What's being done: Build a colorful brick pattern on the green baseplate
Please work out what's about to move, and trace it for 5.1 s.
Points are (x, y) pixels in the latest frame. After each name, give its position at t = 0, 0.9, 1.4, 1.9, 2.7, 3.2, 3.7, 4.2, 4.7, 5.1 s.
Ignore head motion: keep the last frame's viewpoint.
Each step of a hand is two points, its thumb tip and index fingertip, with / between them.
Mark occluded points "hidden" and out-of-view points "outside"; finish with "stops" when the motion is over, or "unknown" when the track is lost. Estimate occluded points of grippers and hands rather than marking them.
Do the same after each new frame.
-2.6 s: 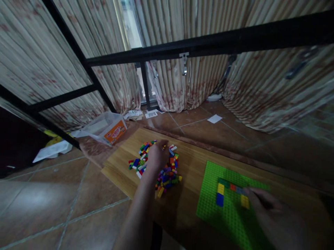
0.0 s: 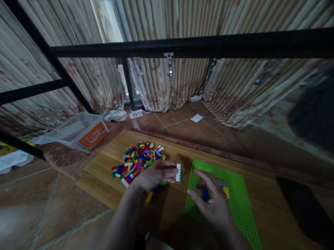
long white brick: (178, 172) (193, 187) (185, 178) (183, 177) (181, 178) stops
long dark green brick: (182, 174) (196, 189) (194, 187) (225, 196) (215, 199) stops
left hand: (181, 172)/(180, 172) (198, 181)/(196, 187) (191, 180)/(187, 186) (176, 179)/(184, 180) (199, 184)/(202, 188) (206, 192)/(205, 191) (207, 194)/(203, 190) (207, 194)/(204, 189) (207, 194)/(205, 190) (205, 193)/(206, 191)
right hand: (192, 188)/(195, 172) (188, 193)/(187, 174) (195, 191)/(190, 179) (226, 199)/(220, 189) (221, 205)/(215, 200) (218, 202)/(210, 199) (217, 202)/(210, 199) (216, 201)/(209, 198) (217, 203)/(211, 197) (227, 199)/(220, 199)

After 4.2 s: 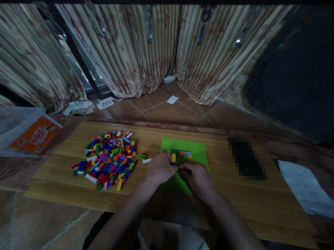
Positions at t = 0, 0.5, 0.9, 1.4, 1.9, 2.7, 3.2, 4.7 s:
left hand: (174, 168)/(171, 164) (174, 168)/(172, 165) (171, 167)/(173, 165) (175, 170)/(172, 165) (175, 170)/(172, 165) (175, 171)/(172, 165) (174, 171)/(172, 165) (103, 154)/(107, 148)
right hand: (181, 171)/(176, 171) (182, 173)/(177, 169) (188, 167)/(185, 169) (185, 170)/(183, 170) (185, 171)/(182, 170) (185, 168)/(182, 171) (185, 168)/(181, 170) (183, 159)/(183, 159)

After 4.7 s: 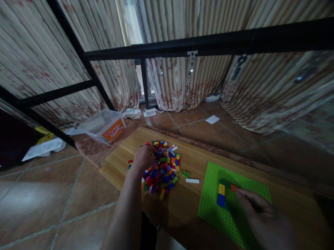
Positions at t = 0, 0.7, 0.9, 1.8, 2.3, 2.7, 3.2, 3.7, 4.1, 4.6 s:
blue brick: hidden (238, 195) (245, 201) (243, 211) (245, 211) (249, 213) stops
left hand: (153, 157)/(156, 153) (232, 193)/(230, 199) (241, 199)/(236, 207) (228, 191)/(230, 194) (239, 212)/(241, 210) (239, 212)/(240, 211) (238, 210)/(240, 213) (236, 210)/(242, 216) (235, 215)/(242, 213) (239, 214)/(244, 213)
right hand: (238, 194)/(235, 194) (252, 203)/(247, 191) (247, 208)/(242, 197) (248, 218)/(242, 212) (249, 220)/(243, 212) (258, 216)/(255, 220) (252, 213)/(248, 217) (252, 213)/(247, 216) (251, 212)/(246, 216) (254, 215)/(250, 219)

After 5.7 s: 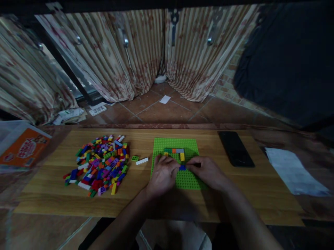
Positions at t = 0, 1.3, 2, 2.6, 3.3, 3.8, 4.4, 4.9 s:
left hand: (178, 167)/(182, 170) (89, 166)/(96, 159) (110, 153)/(114, 151) (175, 165)/(179, 161) (179, 165)/(181, 163) (114, 149)/(119, 143) (71, 171)/(75, 164) (78, 180)/(81, 173)
right hand: (187, 166)/(185, 169) (158, 168)/(159, 168) (167, 159)/(167, 159) (194, 143)/(191, 144) (189, 148)/(190, 149) unknown

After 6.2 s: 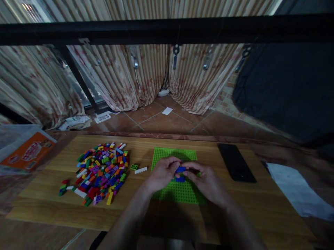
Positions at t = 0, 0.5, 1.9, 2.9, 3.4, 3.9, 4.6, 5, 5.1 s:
blue brick: (181, 169) (178, 168) (128, 182) stops
small dark green brick: hidden hidden hidden (80, 166) (76, 161) (171, 165) (178, 170) (181, 172) (181, 172)
left hand: (181, 163)/(184, 166) (166, 157)/(170, 157) outside/(9, 155) outside/(4, 164) (12, 157)/(24, 156) (127, 145)/(129, 146) (173, 170)/(178, 168) (176, 176)/(180, 171) (176, 176)/(181, 171)
right hand: (184, 172)/(178, 167) (179, 172)/(177, 169) (122, 182)/(120, 180) (83, 167)/(81, 168) (78, 160)/(84, 159) (171, 167)/(174, 162) (186, 176)/(179, 170) (187, 175)/(182, 170) (187, 174)/(181, 170)

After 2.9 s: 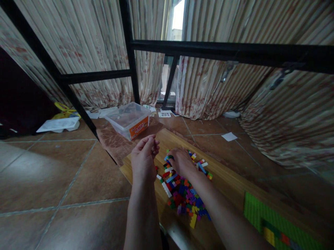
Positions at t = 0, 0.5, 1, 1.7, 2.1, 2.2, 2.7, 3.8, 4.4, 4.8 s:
small dark green brick: (170, 158) (198, 165) outside outside outside outside outside outside outside outside
left hand: (157, 137)/(154, 137) (169, 139)/(166, 138) (257, 182)/(250, 181) outside outside outside outside outside outside outside
right hand: (170, 159)/(167, 158) (198, 164)/(193, 162) outside/(314, 249) outside outside outside outside outside outside outside

